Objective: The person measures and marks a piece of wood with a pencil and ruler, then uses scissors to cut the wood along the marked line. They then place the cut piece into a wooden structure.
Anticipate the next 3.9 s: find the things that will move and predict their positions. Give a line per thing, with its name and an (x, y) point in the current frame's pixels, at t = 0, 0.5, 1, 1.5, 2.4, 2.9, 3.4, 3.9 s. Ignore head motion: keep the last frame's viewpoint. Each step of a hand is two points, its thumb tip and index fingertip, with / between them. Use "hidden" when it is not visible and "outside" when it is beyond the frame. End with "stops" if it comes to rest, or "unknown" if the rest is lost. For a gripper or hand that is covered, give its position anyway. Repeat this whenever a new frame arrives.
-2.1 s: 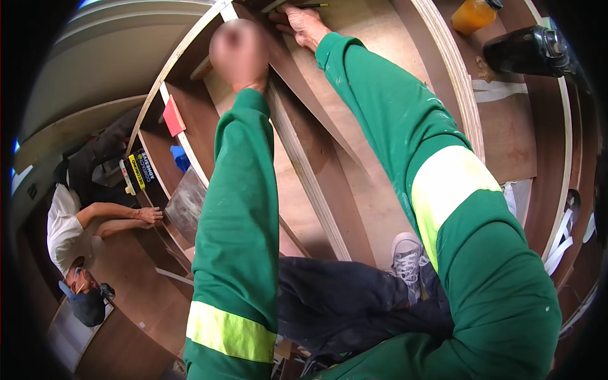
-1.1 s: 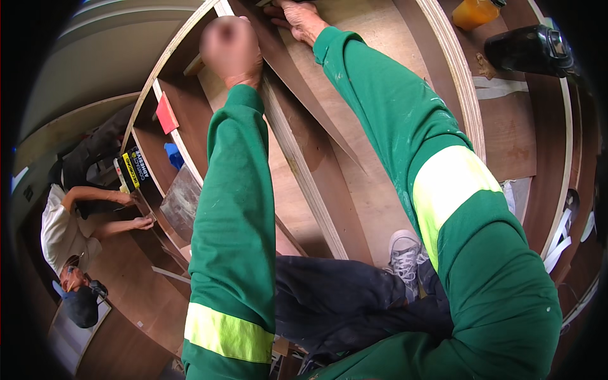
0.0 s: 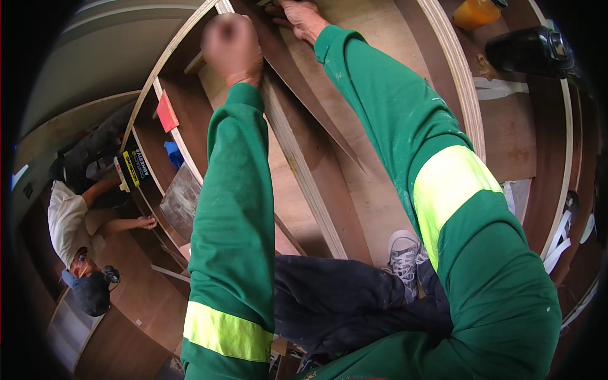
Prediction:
brown wood veneer sheet: (296, 82) (297, 82) (298, 81) (293, 75) (300, 102) (268, 95) (280, 81) (295, 78)
black pencil with yellow end: hidden hidden (328, 9) (365, 51) (363, 55) (360, 55) (364, 56) (347, 67)
left hand: (245, 16)/(236, 19) (245, 15)/(236, 18) (247, 13)/(237, 15) (240, 15)/(231, 18) (228, 24)/(224, 22) (197, 27)/(195, 26) (211, 18)/(206, 20) outside
right hand: outside/(269, 0) outside/(268, 0) (300, 4)/(299, 4) (342, 46)/(338, 49) (341, 52)/(337, 54) (341, 50)/(336, 53) (344, 49)/(341, 52) (326, 74)/(322, 83)

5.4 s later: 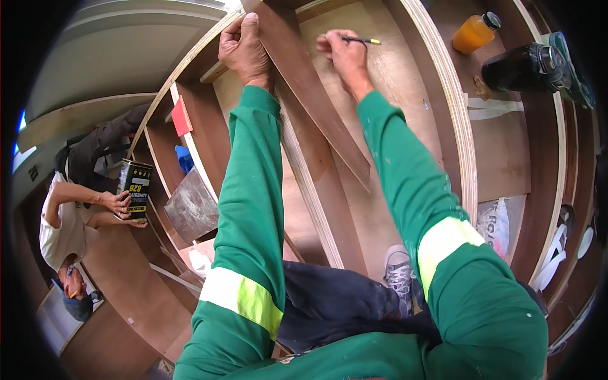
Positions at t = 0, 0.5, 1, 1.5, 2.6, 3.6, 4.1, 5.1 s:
brown wood veneer sheet: (309, 90) (314, 92) (313, 90) (311, 90) (309, 90) (308, 89) (307, 90) (82, 236)
black pencil with yellow end: (354, 39) (333, 18) (333, 15) (333, 16) (334, 17) (333, 18) (346, 24) (493, 205)
right hand: (330, 33)/(329, 36) (309, 13)/(304, 14) (307, 12)/(304, 13) (307, 12)/(304, 14) (308, 13)/(304, 14) (308, 11)/(304, 12) (320, 17)/(317, 18) unknown

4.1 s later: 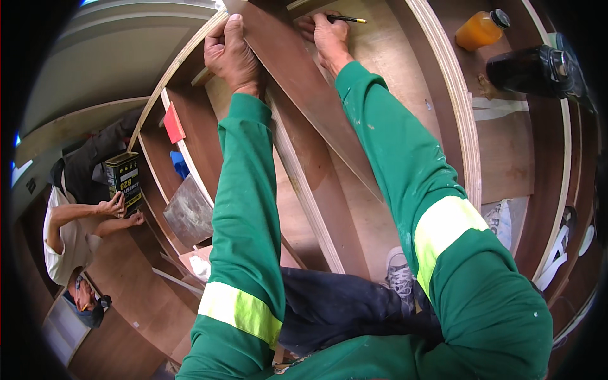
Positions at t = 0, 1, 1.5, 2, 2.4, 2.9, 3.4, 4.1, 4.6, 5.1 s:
brown wood veneer sheet: (302, 90) (80, 253) (269, 319) (296, 330) (349, 336) (345, 321) (338, 320) stops
black pencil with yellow end: (342, 18) (497, 218) (511, 350) (462, 289) (469, 325) outside hidden hidden hidden hidden

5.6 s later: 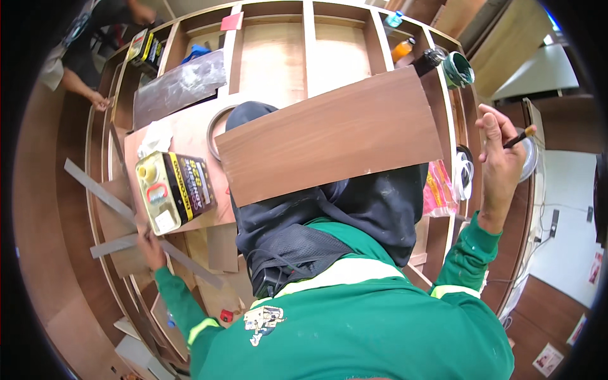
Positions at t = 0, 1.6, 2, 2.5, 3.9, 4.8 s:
black pencil with yellow end: (517, 139) (427, 203) (439, 198) (446, 196) (447, 195) (440, 194)
metal try square: hidden (385, 150) (399, 142) (405, 139) (408, 137) (397, 135)
left hand: (149, 234)/(144, 231) (369, 106)/(349, 63) (380, 90)/(361, 59) (398, 97)/(387, 72) (407, 98)/(388, 72) (401, 87)/(385, 79)
right hand: (490, 115)/(483, 110) (401, 189)/(394, 191) (410, 182)/(403, 186) (422, 177)/(415, 183) stops

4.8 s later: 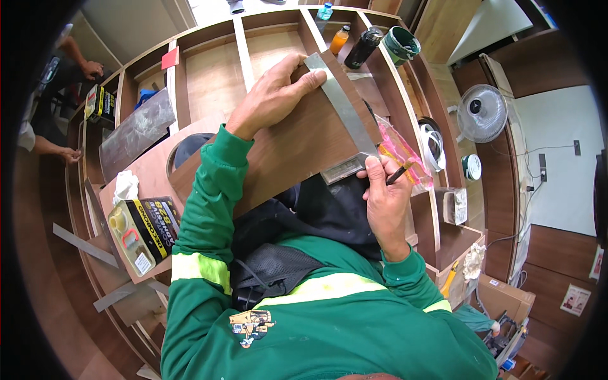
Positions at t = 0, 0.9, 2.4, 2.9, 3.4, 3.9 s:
black pencil with yellow end: (397, 174) (452, 185) (410, 175) (485, 200) (410, 200) hidden
metal try square: (354, 125) (360, 125) (357, 123) (481, 137) (389, 179) (388, 243)
left hand: (323, 76)/(311, 73) (331, 81)/(318, 66) (334, 81)/(315, 64) (309, 64)/(295, 35) (285, 202)/(301, 207) (269, 197)/(299, 184)
right hand: (372, 158)/(364, 165) (451, 158)/(423, 158) (385, 156)/(387, 159) (469, 170)/(465, 170) (407, 191)/(409, 194) (393, 235)/(393, 235)

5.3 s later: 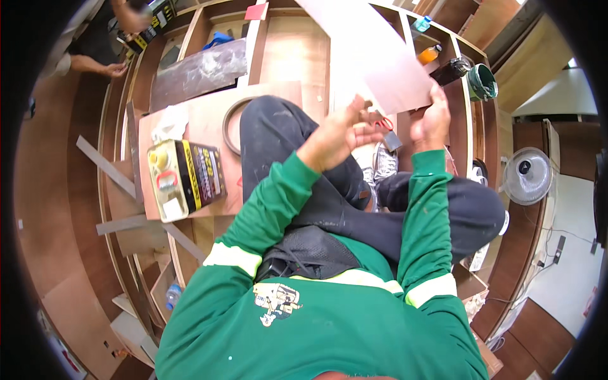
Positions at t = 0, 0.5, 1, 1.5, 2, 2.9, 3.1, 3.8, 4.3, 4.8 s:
brown wood veneer sheet: (371, 49) (359, 84) (360, 80) (353, 86) (350, 88) (351, 87) (353, 86) (355, 87) (356, 91) (356, 94)
red-handled scissors: (380, 123) hidden hidden hidden (426, 117) (356, 156) (364, 174) (344, 181) (377, 166) (364, 134)
left hand: (353, 91)/(373, 105) (349, 120)/(351, 120) (332, 116)/(338, 121) (338, 128)/(340, 126) (340, 129)/(340, 122) (339, 126)/(336, 119) (339, 126)/(338, 118) (338, 124)/(341, 115) (341, 129)/(341, 117) (338, 135)/(339, 121)
right hand: (436, 87)/(429, 78) (420, 115)/(402, 114) (374, 129)/(378, 121) (381, 118)/(385, 114) (434, 133)/(429, 130) (367, 168)/(355, 165) (374, 181)/(364, 175) (349, 210)/(356, 186) (388, 183)/(382, 185) (374, 149)/(364, 155)

